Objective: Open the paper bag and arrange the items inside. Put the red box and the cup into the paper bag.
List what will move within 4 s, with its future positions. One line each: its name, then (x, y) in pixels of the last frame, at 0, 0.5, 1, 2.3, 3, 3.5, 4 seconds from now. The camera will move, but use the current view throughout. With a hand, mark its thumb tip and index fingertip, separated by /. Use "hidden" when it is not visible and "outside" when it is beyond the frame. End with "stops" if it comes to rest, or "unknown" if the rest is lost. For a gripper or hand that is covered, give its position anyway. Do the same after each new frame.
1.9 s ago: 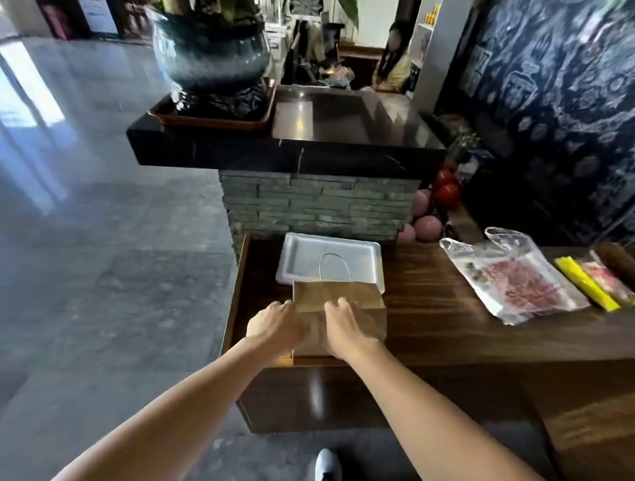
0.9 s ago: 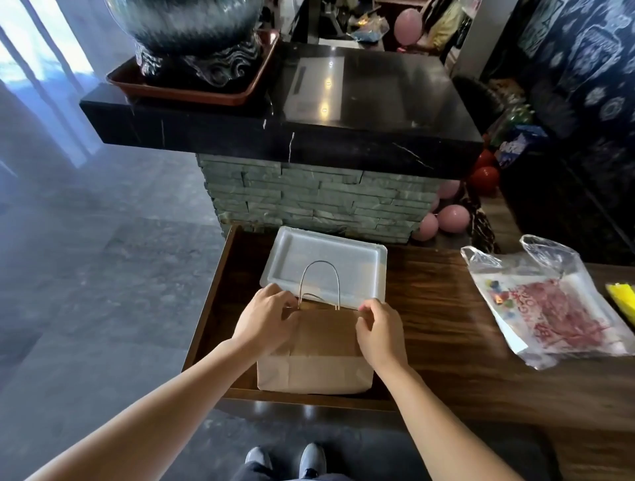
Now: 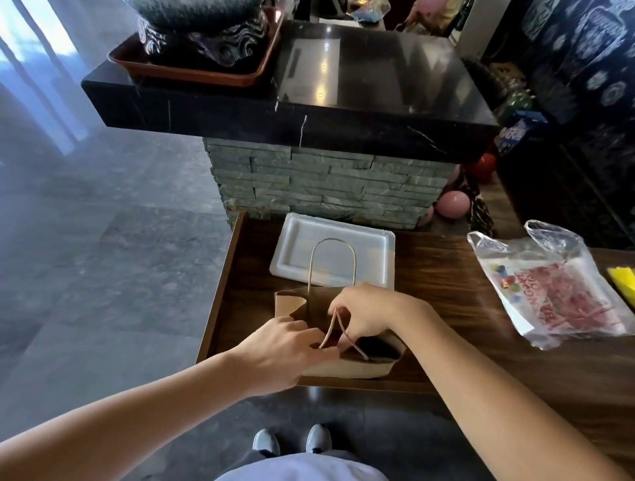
brown paper bag: (335, 337) (338, 321) (334, 317) (343, 322) (348, 312) stops
red box: hidden (325, 334) (325, 334) (326, 321) (343, 312) (342, 302) (348, 294)
left hand: (302, 362)/(339, 352) (299, 384)/(345, 365) (284, 361)/(306, 356) (318, 362)/(313, 357) (328, 327)/(328, 317) (330, 280)/(330, 290) (335, 292)/(331, 288)
right hand: (336, 347)/(331, 319) (351, 355)/(328, 298) (350, 339)/(322, 285) (338, 338)/(329, 319) (338, 328)/(328, 306) (348, 300)/(346, 300) (360, 292)/(364, 288)

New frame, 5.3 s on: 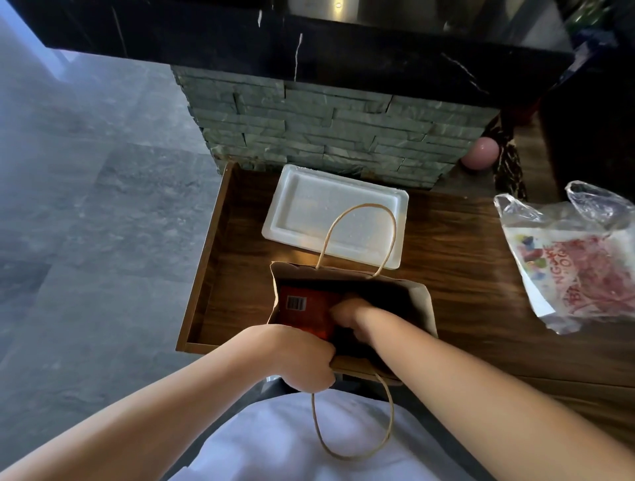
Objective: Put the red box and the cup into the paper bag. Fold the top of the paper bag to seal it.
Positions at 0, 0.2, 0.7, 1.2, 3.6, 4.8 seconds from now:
left hand: (328, 370)/(318, 373) (327, 368)/(317, 372) (321, 360)/(319, 370) (325, 364)/(322, 373) (339, 365)/(348, 370) (292, 309)/(300, 305)
right hand: (326, 312)/(328, 309) (342, 306)/(344, 306) (359, 331)/(358, 312) (359, 316)/(357, 297) (365, 314)/(359, 298) (396, 326)/(392, 310)

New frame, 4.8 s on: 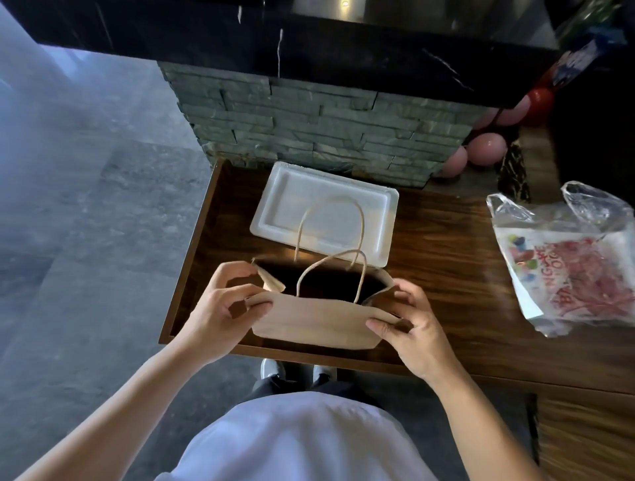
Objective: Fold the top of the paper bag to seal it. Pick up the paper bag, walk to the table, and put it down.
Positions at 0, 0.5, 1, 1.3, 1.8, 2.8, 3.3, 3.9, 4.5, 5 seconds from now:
brown paper bag: (321, 309) (319, 311) (309, 314) (311, 323) (312, 317) (313, 317) (312, 315) (179, 353) outside hidden
left hand: (267, 304)/(275, 301) (268, 281)/(269, 298) (258, 274)/(261, 293) (266, 303)/(255, 290) (286, 327)/(291, 313) (277, 322)/(286, 300) (284, 323)/(288, 295) (147, 385)/(127, 345) outside unknown
right hand: (369, 323)/(367, 307) (377, 300)/(377, 317) (369, 303)/(368, 307) (363, 311)/(369, 335) (311, 332)/(304, 320) (346, 336)/(349, 309) (342, 323)/(345, 292) (224, 330)/(202, 299) outside unknown

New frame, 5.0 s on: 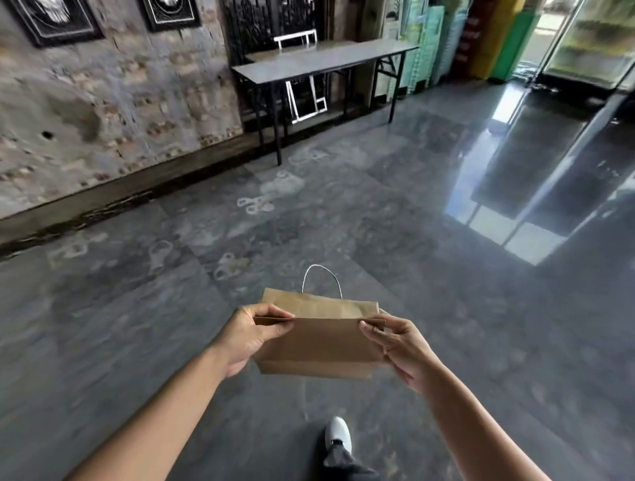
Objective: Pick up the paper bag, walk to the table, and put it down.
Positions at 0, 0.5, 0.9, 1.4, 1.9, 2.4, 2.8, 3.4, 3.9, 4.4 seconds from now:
brown paper bag: (319, 334) (328, 187) (320, 110) (326, 70) (324, 46) (319, 32) (312, 29) (307, 42) stops
left hand: (291, 331)/(291, 322) (306, 185)/(309, 178) (301, 108)/(305, 103) (312, 65)/(314, 66) (312, 41)/(313, 41) (308, 26)/(309, 27) (302, 27)/(303, 27) (299, 40)/(301, 41) (300, 48)/(299, 47) (299, 40)/(298, 43)
right hand: (358, 329)/(354, 331) (351, 178)/(347, 181) (337, 99)/(335, 103) (339, 61)/(337, 63) (333, 38)/(332, 39) (326, 25)/(325, 26) (316, 23)/(316, 26) (313, 40)/(309, 38) stops

